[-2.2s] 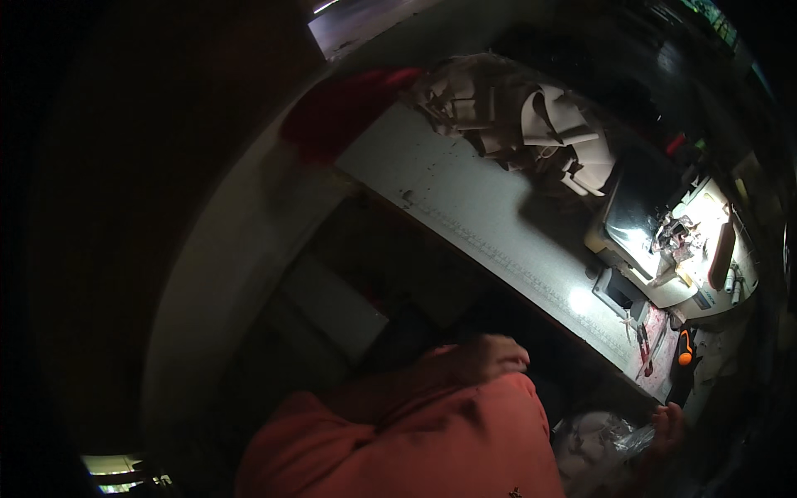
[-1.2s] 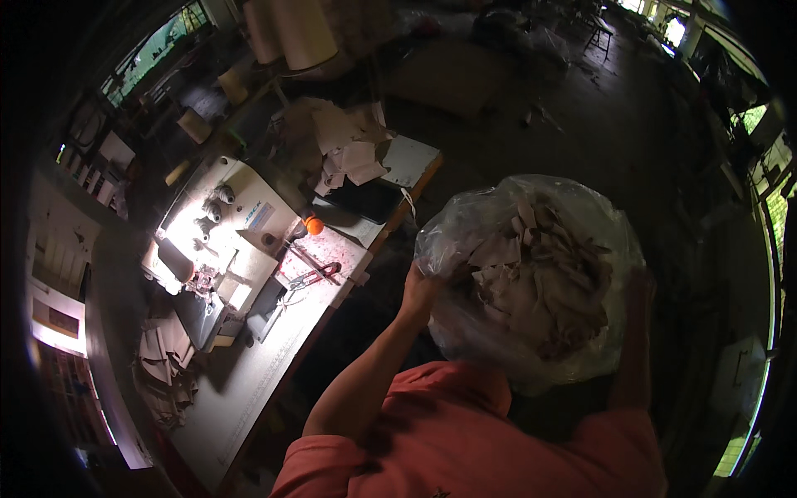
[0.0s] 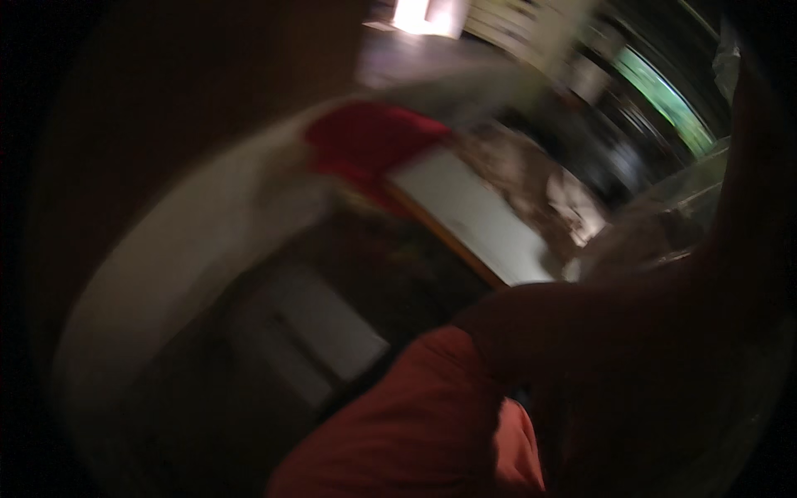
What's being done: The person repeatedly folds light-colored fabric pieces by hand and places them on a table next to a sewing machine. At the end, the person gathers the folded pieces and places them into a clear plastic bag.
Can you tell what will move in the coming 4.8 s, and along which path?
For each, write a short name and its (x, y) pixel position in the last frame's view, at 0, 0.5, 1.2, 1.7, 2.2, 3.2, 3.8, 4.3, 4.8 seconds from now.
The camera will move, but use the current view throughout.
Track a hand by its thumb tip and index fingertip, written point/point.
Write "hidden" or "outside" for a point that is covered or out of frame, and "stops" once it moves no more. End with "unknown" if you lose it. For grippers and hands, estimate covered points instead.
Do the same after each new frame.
clear plastic bag of fabric pieces: (666, 237) (370, 194) (292, 280) (329, 300) (328, 316) (332, 315) (339, 311) stops
pile of beige fabric pieces: (536, 193) (536, 193) (536, 193) (536, 193) (536, 193) (505, 177) (531, 191) (500, 200) (511, 205)
left hand: (742, 287)/(749, 287) (63, 234)/(74, 200) (132, 342)/(133, 334) (233, 263)/(204, 235) (385, 335)/(357, 291) (435, 354)/(423, 320) (532, 152)/(520, 131) (482, 134)/(457, 124) (517, 151)/(514, 164)

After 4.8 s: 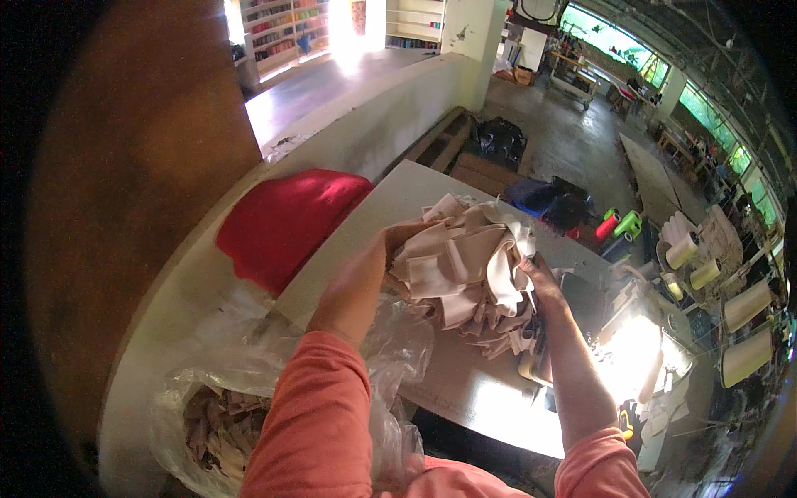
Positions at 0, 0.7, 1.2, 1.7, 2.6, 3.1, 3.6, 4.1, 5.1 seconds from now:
pile of beige fabric pieces: (463, 268) (481, 140) (161, 427) (275, 412) (293, 432) (294, 439) (287, 434) (258, 434) (258, 434)
folded beige fabric piece: hidden (500, 304) (500, 304) (500, 304) (503, 277) (473, 223) (378, 323) (295, 446) hidden
folded beige fabric piece: hidden (456, 243) (456, 243) (456, 243) (456, 243) (445, 233) (238, 372) hidden hidden
left hand: (443, 219)/(449, 230) (364, 53)/(398, 65) (105, 421)/(120, 396) (232, 394)/(212, 377) (301, 435)/(283, 395) (298, 440)/(281, 402) (295, 432)/(273, 410) (278, 450)/(254, 424) (281, 440)/(259, 421)
right hand: (520, 258)/(527, 250) (601, 118)/(578, 108) (156, 403)/(155, 339) (312, 439)/(315, 397) (497, 282)/(508, 267) (470, 249)/(471, 240) (376, 374)/(354, 325) (390, 368)/(389, 323) (567, 268)/(574, 263)

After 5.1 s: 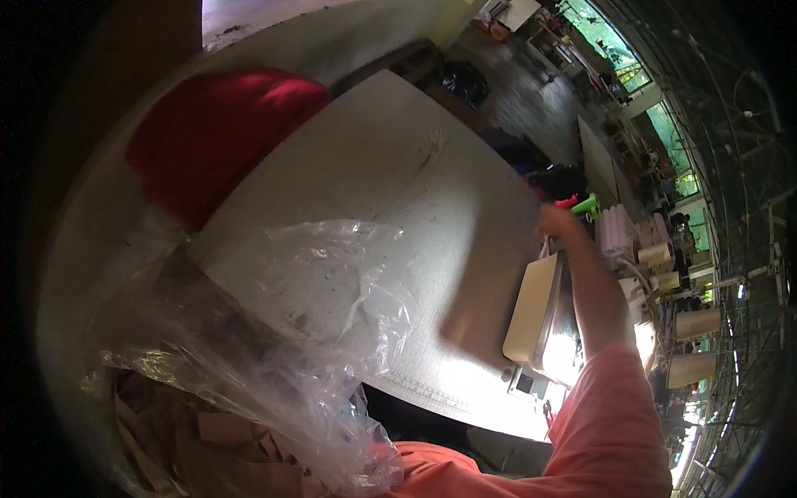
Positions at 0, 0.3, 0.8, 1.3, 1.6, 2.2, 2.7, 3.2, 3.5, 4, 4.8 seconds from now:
clear plastic bag of fabric pieces: (237, 398) (237, 398) (237, 398) (217, 403) outside outside (224, 486) (242, 473) (231, 465) (200, 470) (212, 461)
single beige fabric piece: (547, 245) (549, 180) (192, 475) hidden hidden hidden hidden hidden hidden hidden hidden
left hand: (220, 453)/(186, 429) (222, 453)/(188, 429) (220, 450)/(195, 426) (211, 488)/(183, 493) unknown
right hand: (537, 234)/(544, 230) (568, 164)/(563, 151) (212, 475)/(163, 383) (288, 412)/(266, 400) outside (335, 485)/(292, 467) outside/(249, 492) outside outside outside/(232, 398) outside/(93, 428)

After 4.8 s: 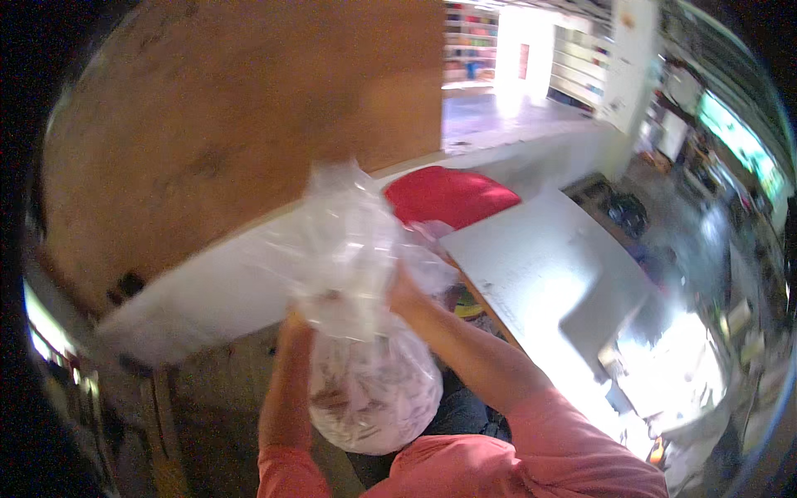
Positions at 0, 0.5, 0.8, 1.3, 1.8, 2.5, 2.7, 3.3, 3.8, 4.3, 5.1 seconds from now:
clear plastic bag of fabric pieces: (371, 336) (392, 206) (533, 188) (568, 237) (562, 212) (545, 222) (533, 216) (547, 219) (564, 247) stops
left hand: (341, 302)/(323, 254) (340, 78)/(314, 33) (543, 83)/(524, 40) (591, 174)/(571, 125) (578, 270)/(573, 247) (580, 267)/(579, 246) (569, 283)/(570, 263) (555, 266)/(554, 252) (602, 243)/(622, 224) (496, 189)/(496, 163) (465, 194)/(463, 162)
right hand: (340, 269)/(353, 241) outside (621, 44)/(615, 34) (659, 190)/(660, 179) (496, 199)/(484, 195) (566, 134)/(557, 127) (465, 212)/(469, 200) (460, 344)/(461, 323) (637, 488)/(654, 492) (638, 476)/(663, 474) (637, 472)/(668, 473)

